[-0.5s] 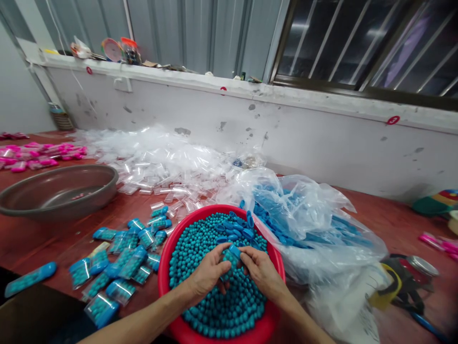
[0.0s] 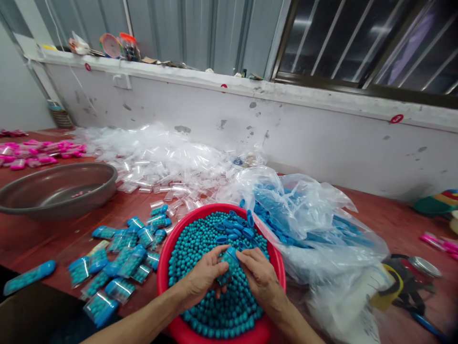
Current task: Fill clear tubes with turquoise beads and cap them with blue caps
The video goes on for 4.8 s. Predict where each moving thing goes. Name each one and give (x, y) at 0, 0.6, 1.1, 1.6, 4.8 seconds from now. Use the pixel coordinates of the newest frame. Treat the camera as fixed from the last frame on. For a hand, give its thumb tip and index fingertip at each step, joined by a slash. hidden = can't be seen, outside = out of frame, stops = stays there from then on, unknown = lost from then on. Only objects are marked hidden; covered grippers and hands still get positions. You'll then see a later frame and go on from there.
clear bead tube: (225, 268) (224, 273) (220, 276) (222, 267) hidden
blue cap: (233, 253) (231, 260) (225, 263) (226, 257) hidden
pile of filled capped tubes: (122, 257) (122, 257) (122, 257) (122, 257) (92, 267)
left hand: (232, 264)/(232, 248) (234, 267)/(235, 251) (228, 267)/(229, 260) (226, 266)/(227, 247) (112, 233)/(108, 221)
right hand: (243, 264)/(231, 253) (238, 267)/(228, 254) (235, 278)/(225, 260) (225, 277)/(223, 248) (222, 282)/(216, 272)

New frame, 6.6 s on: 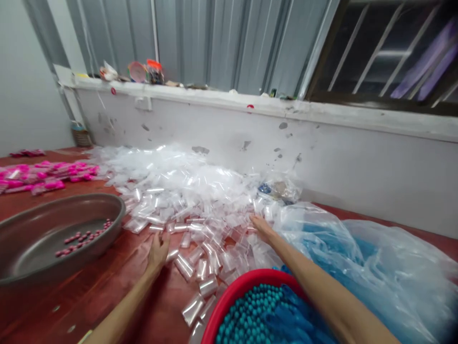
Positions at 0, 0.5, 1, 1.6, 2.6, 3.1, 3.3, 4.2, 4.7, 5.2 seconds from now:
bunch of empty clear tubes: (213, 244) (232, 248) (238, 246) (258, 261) outside outside stops

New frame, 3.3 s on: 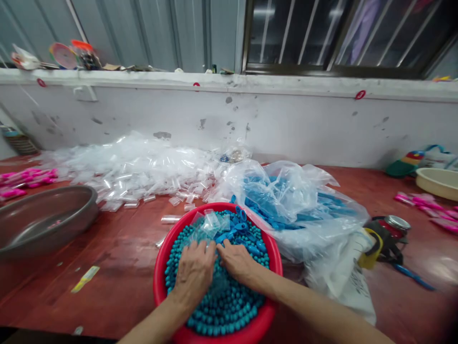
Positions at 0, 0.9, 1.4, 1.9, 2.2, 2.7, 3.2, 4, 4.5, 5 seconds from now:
clear bead tube: hidden hidden (228, 269) (229, 270) (230, 271) (219, 277) (218, 280) (213, 285) (217, 284) (218, 285)
blue cap: hidden hidden hidden hidden (236, 209) (237, 253) (223, 266) (215, 268) (218, 270) (220, 271)
right hand: (225, 254)/(220, 252) (245, 260)/(238, 262) (229, 198)/(228, 197) (230, 190)/(230, 192) (236, 212)/(234, 211) (242, 257)/(233, 256) (231, 267)/(228, 278) (213, 303)/(211, 257) (213, 312)/(215, 258) (207, 316)/(214, 263)

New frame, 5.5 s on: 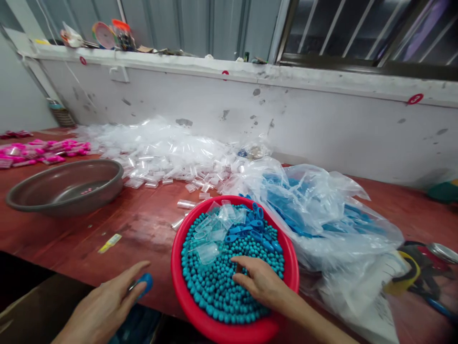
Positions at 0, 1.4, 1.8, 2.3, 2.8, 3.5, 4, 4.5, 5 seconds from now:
clear bead tube: hidden hidden (224, 250) hidden hidden (238, 256) (238, 258) (234, 267) (232, 268)
blue cap: hidden hidden hidden hidden (258, 234) (246, 243) (245, 245) (239, 253) (237, 259)
right hand: (234, 275)/(228, 261) (238, 270)/(237, 269) (252, 253)/(251, 256) (248, 253)/(245, 253) (257, 241)/(253, 235) (254, 246)/(245, 244) (254, 253)/(246, 245) (253, 264)/(238, 257) (252, 255)/(247, 243)

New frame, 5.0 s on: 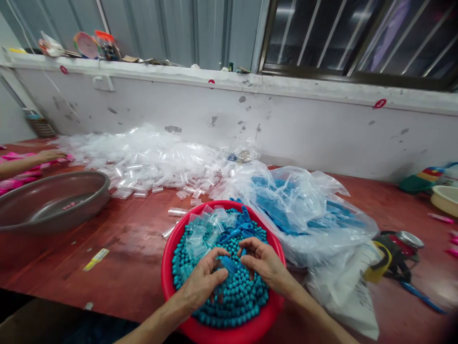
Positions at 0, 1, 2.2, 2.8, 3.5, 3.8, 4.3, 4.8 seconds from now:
clear bead tube: (223, 273) (201, 261) (139, 257) stops
blue cap: (228, 264) (205, 251) (149, 261) stops
blue cap: hidden hidden (234, 242) (252, 236) (252, 236) (245, 240) (238, 244) (236, 251)
left hand: (229, 267)/(228, 256) (202, 255)/(204, 245) (220, 276)/(224, 263) (245, 252)/(241, 249) (249, 247)/(249, 243) (247, 247)/(244, 245) (244, 254)/(242, 240) (240, 256)/(236, 242)
right hand: (240, 258)/(235, 247) (219, 288)/(221, 248) (236, 247)/(233, 241) (252, 239)/(249, 238) (256, 239)/(250, 233) (250, 242)/(242, 239) (245, 245)/(235, 247) (242, 253)/(236, 264)

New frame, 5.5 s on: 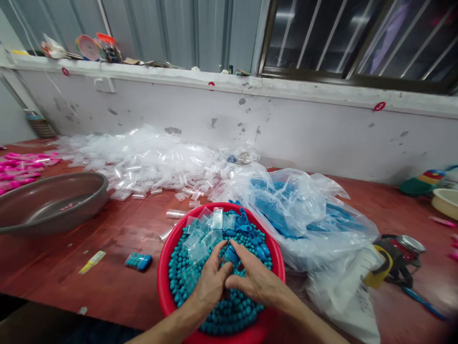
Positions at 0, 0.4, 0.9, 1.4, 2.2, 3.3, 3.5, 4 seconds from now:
clear bead tube: (227, 265) (227, 265) (159, 236) (151, 250) stops
blue cap: (232, 254) (228, 255) (166, 229) (158, 245) stops
clear bead tube: hidden hidden hidden (213, 263) (236, 265) (233, 261) (238, 272) (224, 279)
left hand: (234, 262)/(230, 242) (235, 261)/(238, 248) (167, 233)/(167, 220) (202, 278)/(203, 265) (232, 276)/(235, 273) (230, 269)/(236, 266) (233, 282)/(238, 282) (223, 283)/(223, 279)
right hand: (227, 279)/(227, 242) (218, 287)/(225, 244) (225, 275)/(221, 262) (233, 268)/(228, 261) (244, 263)/(237, 256) (247, 262)/(241, 252) (249, 269)/(241, 258) (242, 274)/(237, 266)

